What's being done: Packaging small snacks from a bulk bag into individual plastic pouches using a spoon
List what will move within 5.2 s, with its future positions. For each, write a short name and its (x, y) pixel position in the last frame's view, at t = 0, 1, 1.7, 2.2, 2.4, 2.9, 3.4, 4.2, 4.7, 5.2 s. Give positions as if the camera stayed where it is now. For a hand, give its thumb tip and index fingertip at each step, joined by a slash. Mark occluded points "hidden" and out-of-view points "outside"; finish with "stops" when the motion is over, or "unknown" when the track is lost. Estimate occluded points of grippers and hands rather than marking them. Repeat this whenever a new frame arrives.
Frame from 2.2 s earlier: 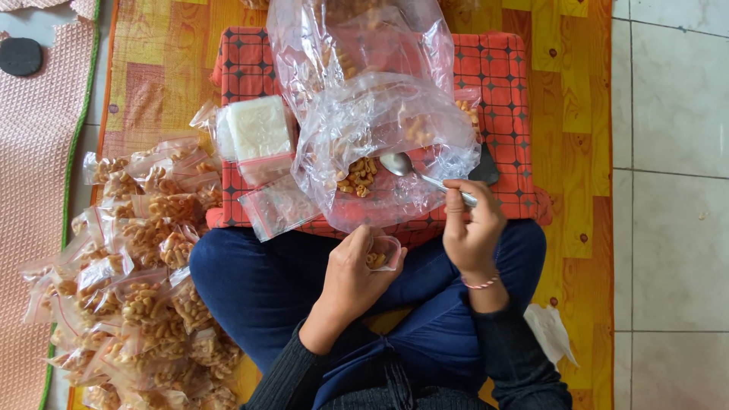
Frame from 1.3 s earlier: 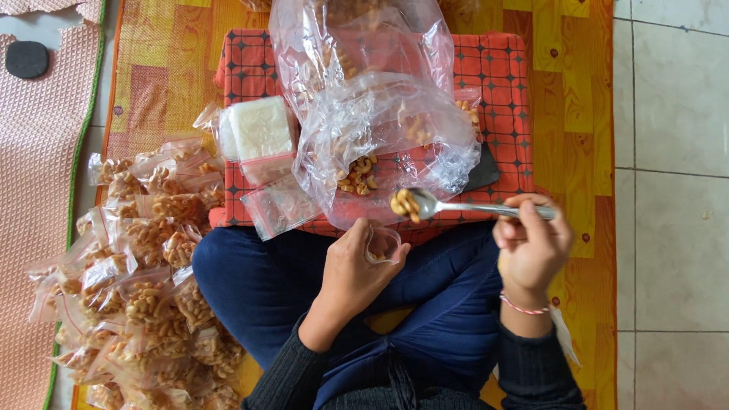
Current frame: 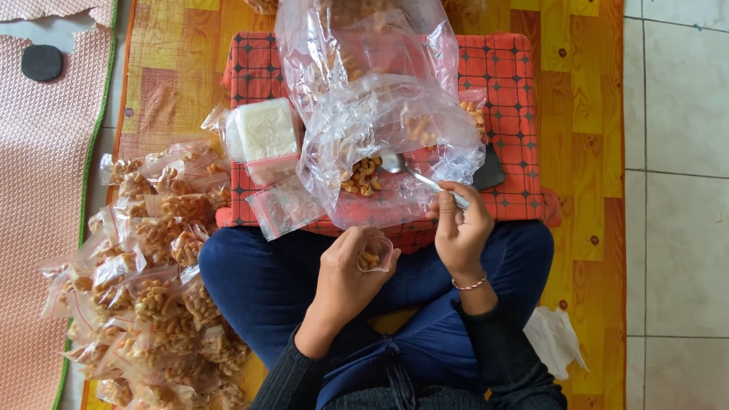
metal spoon: (421, 179) (470, 256) (428, 185) (423, 196) (445, 195) (468, 249) (439, 181) (433, 185) (420, 172) (492, 182)
small clear zip pouch: (374, 255) (415, 244) (391, 273) (382, 262) (385, 256) (405, 230) (389, 257) (375, 260) (368, 247) (386, 200)
left hand: (400, 249)/(387, 237) (428, 254)/(413, 223) (409, 281)/(412, 236) (408, 266)/(397, 233) (414, 257)/(396, 238) (429, 240)/(403, 218) (418, 262)/(400, 251) (402, 262)/(387, 252) (393, 253)/(379, 241) (409, 209)/(388, 190)
right hand: (445, 188)/(439, 184) (498, 267)/(490, 261) (456, 201)/(450, 197) (464, 199)/(454, 195) (494, 199)/(483, 195) (504, 265)/(495, 255) (466, 192)/(458, 188) (465, 195)/(459, 190) (442, 188)/(439, 177) (560, 182)/(544, 182)

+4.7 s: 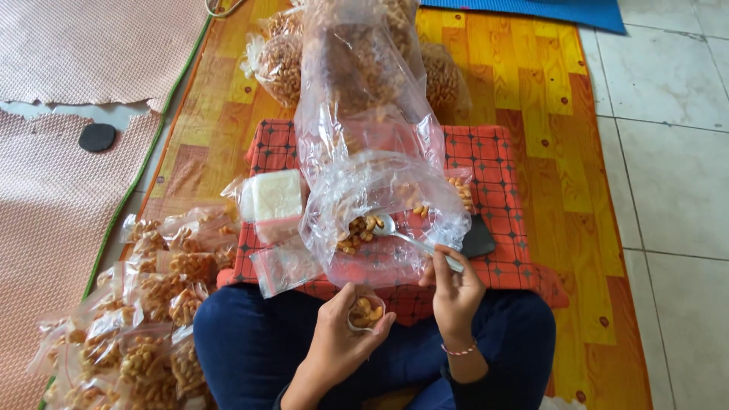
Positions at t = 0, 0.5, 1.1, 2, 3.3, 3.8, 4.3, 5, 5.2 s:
metal spoon: (415, 243) (476, 246) (466, 273) (398, 249) stops
small clear zip pouch: (364, 312) (382, 267) (374, 261) (377, 253) (380, 284) (382, 291) (378, 280) (396, 282) (398, 284)
small orange snack piece: hidden hidden hidden hidden (389, 271) (391, 270) (400, 225) hidden hidden
left hand: (390, 319)/(376, 306) (404, 275)/(384, 257) (385, 290)/(379, 228) (360, 241)/(366, 226) (386, 281)/(377, 251) (387, 280)/(381, 271) (373, 272)/(369, 262) (411, 277)/(400, 264) (408, 277)/(402, 268)
right hand: (436, 258)/(433, 248) (537, 248)/(523, 248) (515, 297)/(508, 292) (404, 264)/(407, 272) (402, 278)/(397, 271) (405, 274)/(402, 266) (417, 243)/(410, 215) (414, 262)/(416, 261) (411, 267)/(412, 266)

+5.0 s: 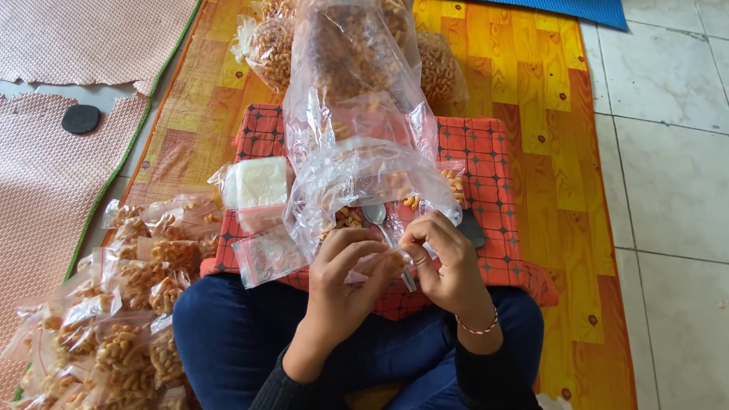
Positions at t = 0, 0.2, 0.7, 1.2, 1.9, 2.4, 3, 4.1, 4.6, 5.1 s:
small clear zip pouch: (380, 264) (383, 267) (403, 257) (186, 313) (124, 397) hidden hidden hidden hidden hidden
small clear zip pouch: hidden hidden hidden hidden (263, 246) (271, 251) (408, 254) (397, 248) (403, 267) (397, 258)
left hand: (399, 263)/(388, 247) (396, 263)/(389, 252) (402, 264)/(378, 275) (149, 338)/(153, 335) (236, 276)/(229, 265) (271, 263)/(260, 250) (399, 258)/(401, 253) (402, 256)/(380, 250) (414, 302)/(405, 208) (403, 282)/(406, 219)
right hand: (404, 248)/(406, 246) (400, 253)/(401, 251) (413, 241)/(417, 238) (404, 237)/(408, 236) (259, 261)/(265, 257) (296, 285)/(281, 264) (426, 251)/(425, 237) (418, 255)/(419, 249) (431, 271)/(410, 270) (396, 272)/(398, 245)

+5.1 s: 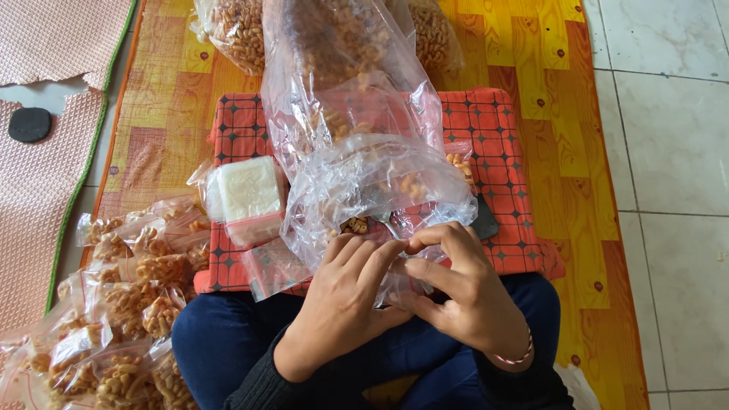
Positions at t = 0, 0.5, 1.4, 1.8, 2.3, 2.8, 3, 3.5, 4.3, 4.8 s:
metal spoon: (394, 230) (401, 246) (404, 241) (436, 254) (394, 244) (426, 239) (435, 258) (416, 253) (461, 272) (438, 299)
small clear zip pouch: (399, 282) (293, 301) (283, 284) (353, 261) (304, 301) (311, 298) (326, 305) (332, 291) (393, 293) (390, 299)
left hand: (407, 306)/(406, 239) (348, 310)/(311, 259) (323, 290)/(288, 254) (379, 278)/(367, 247) (340, 326)/(323, 280) (349, 323)/(331, 284) (361, 328)/(330, 296) (356, 312)/(332, 277) (419, 308)/(388, 273) (398, 305)/(397, 253)
right hand: (399, 298)/(399, 269) (399, 279)/(410, 248) (415, 272)/(398, 246) (460, 266)/(455, 259) (408, 260)/(411, 253) (436, 263)/(440, 256) (446, 280)/(448, 270) (438, 269)/(437, 262) (484, 284)/(485, 263) (450, 325)/(448, 300)

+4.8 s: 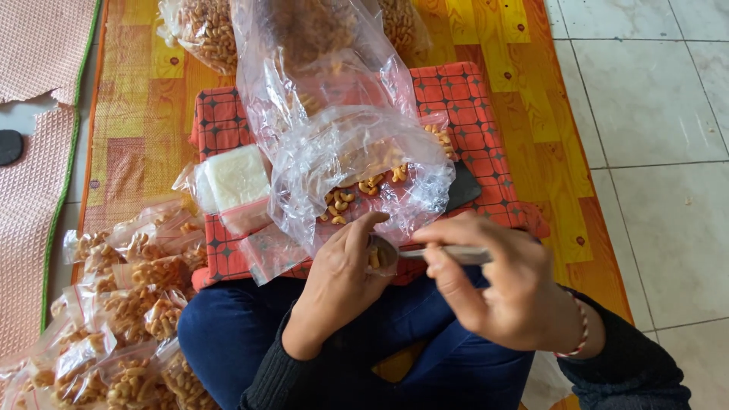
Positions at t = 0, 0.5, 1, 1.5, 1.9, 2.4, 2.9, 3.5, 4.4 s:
metal spoon: (424, 253) (385, 282) (380, 315) (418, 208) (392, 213) (394, 221) (462, 234) (413, 284) (384, 221)
small clear zip pouch: (379, 257) (374, 259) (370, 268) (284, 262) (280, 259) (288, 254) (365, 257) (342, 255) (292, 261)
left hand: (388, 264)/(380, 212) (395, 252)/(381, 229) (391, 255)/(371, 246) (313, 245)/(294, 235) (307, 240)/(287, 233) (320, 232)/(299, 241) (377, 250)/(354, 242) (371, 246)/(344, 226) (324, 246)/(304, 233)
right hand: (431, 256)/(426, 232) (406, 327)/(383, 309) (418, 369)/(390, 352) (437, 221)/(439, 210) (409, 226)/(409, 219) (418, 222)/(415, 217) (516, 223)/(520, 205) (470, 342)/(472, 344) (404, 228)/(399, 218)

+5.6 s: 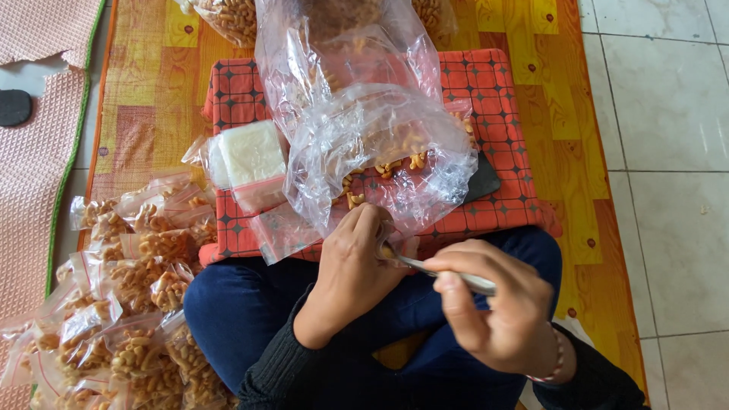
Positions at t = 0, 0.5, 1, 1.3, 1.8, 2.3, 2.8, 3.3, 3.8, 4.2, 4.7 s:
metal spoon: (427, 268) (451, 203) (422, 202) (411, 212) (433, 216) (482, 236) (443, 289) (406, 202) (404, 215) (460, 207) (444, 268)
small clear zip pouch: (390, 248) (361, 238) (331, 234) (324, 232) (339, 231) (385, 243) (377, 246) (307, 241) (317, 236) (347, 239) (390, 244)
left hand: (409, 242)/(387, 227) (379, 236)/(364, 212) (362, 219)/(345, 188) (355, 216)/(336, 187) (366, 218)/(348, 195) (400, 244)/(375, 223) (395, 242)/(373, 220) (346, 228)/(317, 212) (350, 226)/(324, 210) (368, 233)/(349, 211) (405, 246)/(386, 223)
right hand: (444, 276)/(433, 261) (478, 222)/(471, 205) (448, 215)/(440, 205) (440, 221)/(431, 214) (474, 215)/(465, 208) (532, 232)/(516, 224) (489, 331)/(489, 323) (431, 216)/(427, 206) (435, 223)/(427, 217) (515, 205)/(507, 199) (465, 274)/(455, 260)

